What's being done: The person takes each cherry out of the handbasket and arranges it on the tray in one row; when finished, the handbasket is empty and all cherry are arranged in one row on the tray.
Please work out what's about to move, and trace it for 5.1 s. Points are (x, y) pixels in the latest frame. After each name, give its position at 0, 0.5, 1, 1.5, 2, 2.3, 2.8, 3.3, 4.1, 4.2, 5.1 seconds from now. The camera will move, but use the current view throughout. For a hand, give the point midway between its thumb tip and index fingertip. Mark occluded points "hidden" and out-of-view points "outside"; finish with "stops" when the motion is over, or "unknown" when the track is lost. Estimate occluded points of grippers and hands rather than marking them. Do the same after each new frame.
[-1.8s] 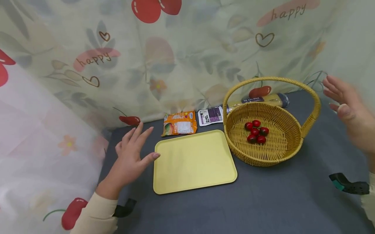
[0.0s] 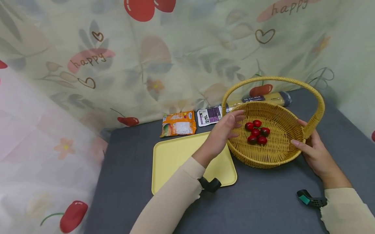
red cherry: (257, 124) (257, 124) (257, 124) (254, 122) (253, 119) (253, 118) (245, 122) (220, 131) (225, 160) (226, 161) (228, 165)
red cherry: (249, 126) (249, 126) hidden hidden hidden (273, 122) (275, 126) stops
left hand: (238, 113) (250, 110) (250, 126) (248, 126) (254, 118) (256, 116) (248, 121) (222, 130) (226, 159) (227, 161) (229, 164)

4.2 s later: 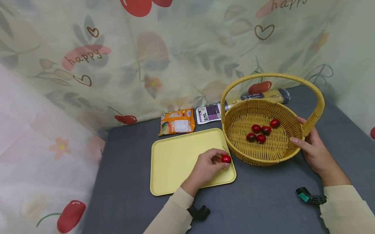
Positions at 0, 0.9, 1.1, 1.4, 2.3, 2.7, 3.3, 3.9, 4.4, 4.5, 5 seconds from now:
left hand: (227, 159) (228, 162) (228, 162) (228, 162) (228, 161) (225, 148) (242, 129) (249, 119) (252, 118) (252, 118) (257, 128)

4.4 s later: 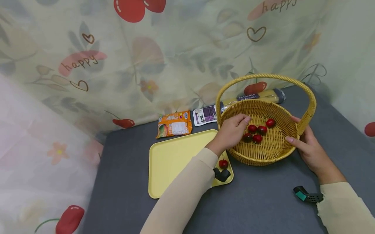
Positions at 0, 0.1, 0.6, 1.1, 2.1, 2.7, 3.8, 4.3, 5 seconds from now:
red cherry: (247, 138) (247, 138) hidden hidden (250, 125) (250, 122) (214, 144) (211, 160) (213, 164)
left hand: (248, 118) (248, 119) (253, 128) (249, 136) (252, 125) (251, 121) (217, 143) (213, 158) (215, 163)

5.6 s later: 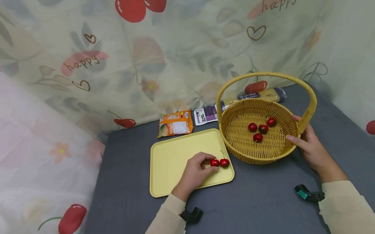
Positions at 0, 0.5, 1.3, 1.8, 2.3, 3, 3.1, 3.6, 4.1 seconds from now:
red cherry: (258, 137) (258, 137) (258, 137) (258, 137) (258, 137) (258, 137) (258, 137) (262, 142) (261, 145)
left hand: (216, 162) (209, 151) (215, 134) (232, 121) (250, 116) (260, 118) (261, 118) (263, 138) (262, 147)

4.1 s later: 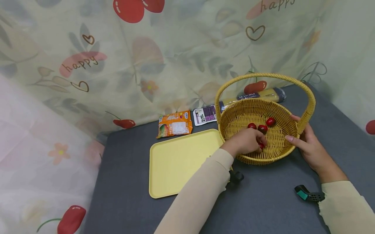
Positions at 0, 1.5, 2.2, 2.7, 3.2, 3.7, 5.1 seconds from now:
red cherry: (261, 146) (252, 129) (212, 142) (203, 161) (203, 164) (204, 165) (205, 166)
left hand: (261, 148) (253, 129) (215, 141) (205, 159) (205, 163) (206, 163) (202, 153)

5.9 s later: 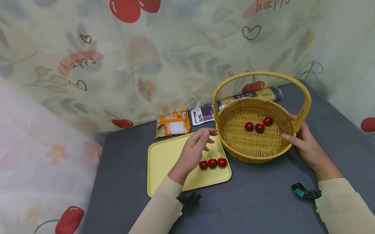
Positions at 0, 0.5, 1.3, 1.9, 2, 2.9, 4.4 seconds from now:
red cherry: (249, 127) (249, 127) (249, 127) (249, 127) (249, 127) (247, 120) (203, 144)
left hand: (212, 131) (230, 121) (246, 106) (250, 112) (253, 116) (250, 121) (207, 142)

